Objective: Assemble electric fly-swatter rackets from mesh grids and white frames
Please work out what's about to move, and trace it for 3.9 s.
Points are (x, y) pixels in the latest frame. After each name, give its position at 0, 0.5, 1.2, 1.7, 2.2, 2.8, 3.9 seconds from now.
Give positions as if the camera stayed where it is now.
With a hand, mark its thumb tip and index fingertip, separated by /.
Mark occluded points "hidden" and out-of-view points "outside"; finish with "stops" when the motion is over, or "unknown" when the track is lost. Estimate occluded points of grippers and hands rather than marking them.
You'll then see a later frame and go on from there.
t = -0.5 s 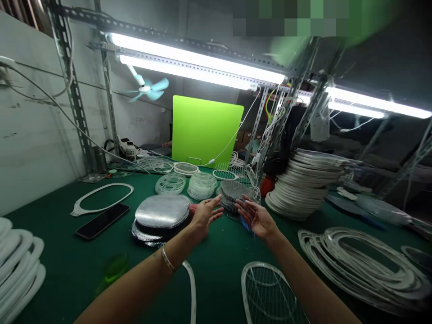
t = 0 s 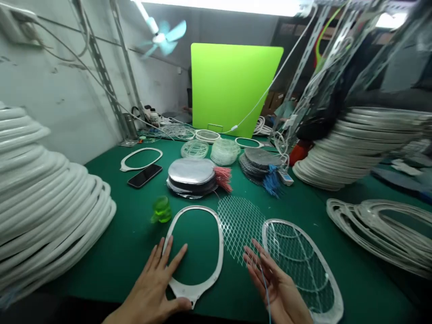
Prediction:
white oval racket frame: (194, 249) (215, 245) (215, 239) stops
diamond metal mesh with blue wire: (242, 228) (232, 233) (218, 241) (218, 240) (217, 240) (215, 236) (214, 235)
left hand: (190, 293)/(188, 243) (199, 266)/(190, 234) (174, 243)/(174, 230) (178, 242)/(178, 232) (187, 241)/(190, 233) (211, 247)/(215, 229) (219, 314)/(226, 309)

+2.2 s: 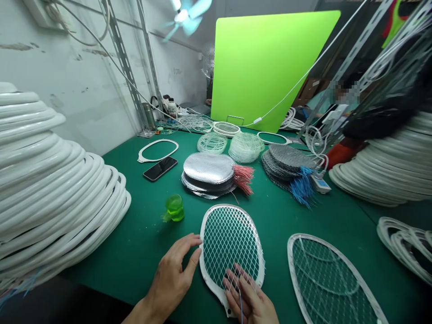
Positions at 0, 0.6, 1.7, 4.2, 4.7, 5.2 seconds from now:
translucent ribbed plastic spacer: hidden hidden hidden (216, 116) (252, 243) (237, 251)
left hand: (200, 250)/(204, 239) (226, 258)/(232, 238) outside unknown
right hand: (243, 267)/(237, 267) (252, 285)/(240, 285) (235, 295)/(226, 249) (220, 121)/(223, 120) (265, 279)/(255, 269) (250, 276)/(241, 275)

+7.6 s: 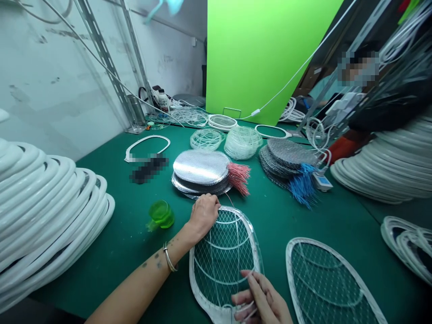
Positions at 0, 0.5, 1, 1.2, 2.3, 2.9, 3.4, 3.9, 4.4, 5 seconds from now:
translucent ribbed plastic spacer: (227, 257) (226, 257) (224, 258) (223, 256) (224, 250) (223, 249) (225, 259) (230, 275) (229, 275) (230, 261)
left hand: (218, 204)/(217, 207) (218, 205)/(218, 207) (218, 206)/(223, 207) (219, 205)/(223, 207) (207, 312)/(218, 313) outside/(225, 314) (215, 251)/(209, 220) (224, 220)/(224, 216) (224, 217)/(227, 216) (210, 172)/(211, 165)

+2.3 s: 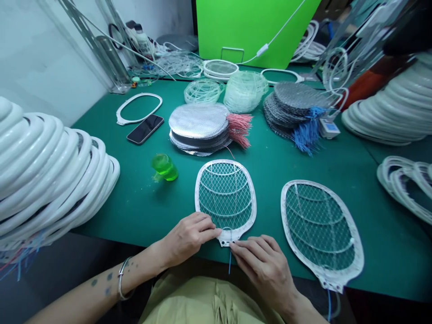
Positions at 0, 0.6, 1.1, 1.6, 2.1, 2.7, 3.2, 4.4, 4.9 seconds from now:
translucent ribbed plastic spacer: (225, 195) (225, 195) (226, 202) (231, 212) (230, 207) (229, 203) stops
fine silver mesh with red wire: hidden hidden hidden hidden (198, 118) (198, 118) (200, 123) (239, 209) (235, 208)
left hand: (212, 232)/(221, 232) (212, 241)/(227, 233) (217, 194)/(210, 170) (224, 169)/(224, 166) (224, 168)/(227, 167) (208, 123)/(208, 117) (206, 133)/(200, 118) (213, 213)/(236, 210) (207, 214)/(228, 210)
right hand: (238, 249)/(230, 246) (229, 229)/(240, 228) (235, 234)/(243, 190) (236, 171)/(235, 168) (233, 171)/(239, 170) (231, 123)/(237, 128) (227, 113)/(231, 109) (243, 226)/(243, 220) unknown

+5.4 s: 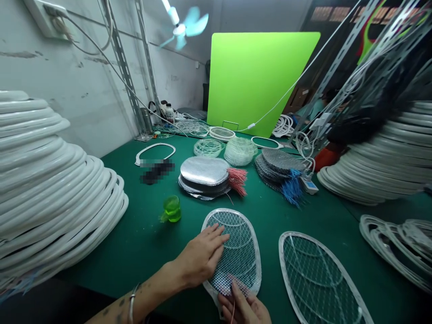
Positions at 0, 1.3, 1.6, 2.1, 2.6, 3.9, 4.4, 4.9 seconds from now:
white racket frame with fitted mesh: (320, 280) (320, 280) (320, 280) (320, 280) (320, 280) (320, 280) (286, 273) (243, 264)
left hand: (220, 249)/(231, 235) outside (217, 323)/outside outside outside (223, 254)/(226, 232) (228, 253)/(227, 232) (230, 232)/(230, 234)

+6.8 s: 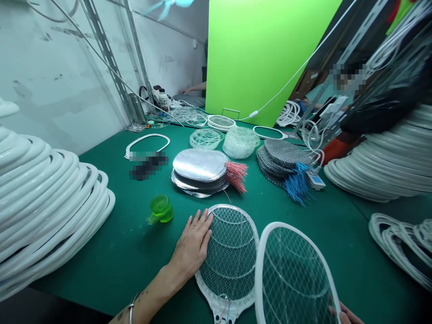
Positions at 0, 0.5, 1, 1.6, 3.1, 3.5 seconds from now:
white racket frame with fitted mesh: hidden hidden hidden (284, 284) (229, 252) (230, 251)
left hand: (210, 230)/(213, 214) (213, 233)/(214, 214) (216, 236)/(218, 215) (219, 246)/(218, 215) (208, 217)/(208, 215) (206, 219)/(206, 218)

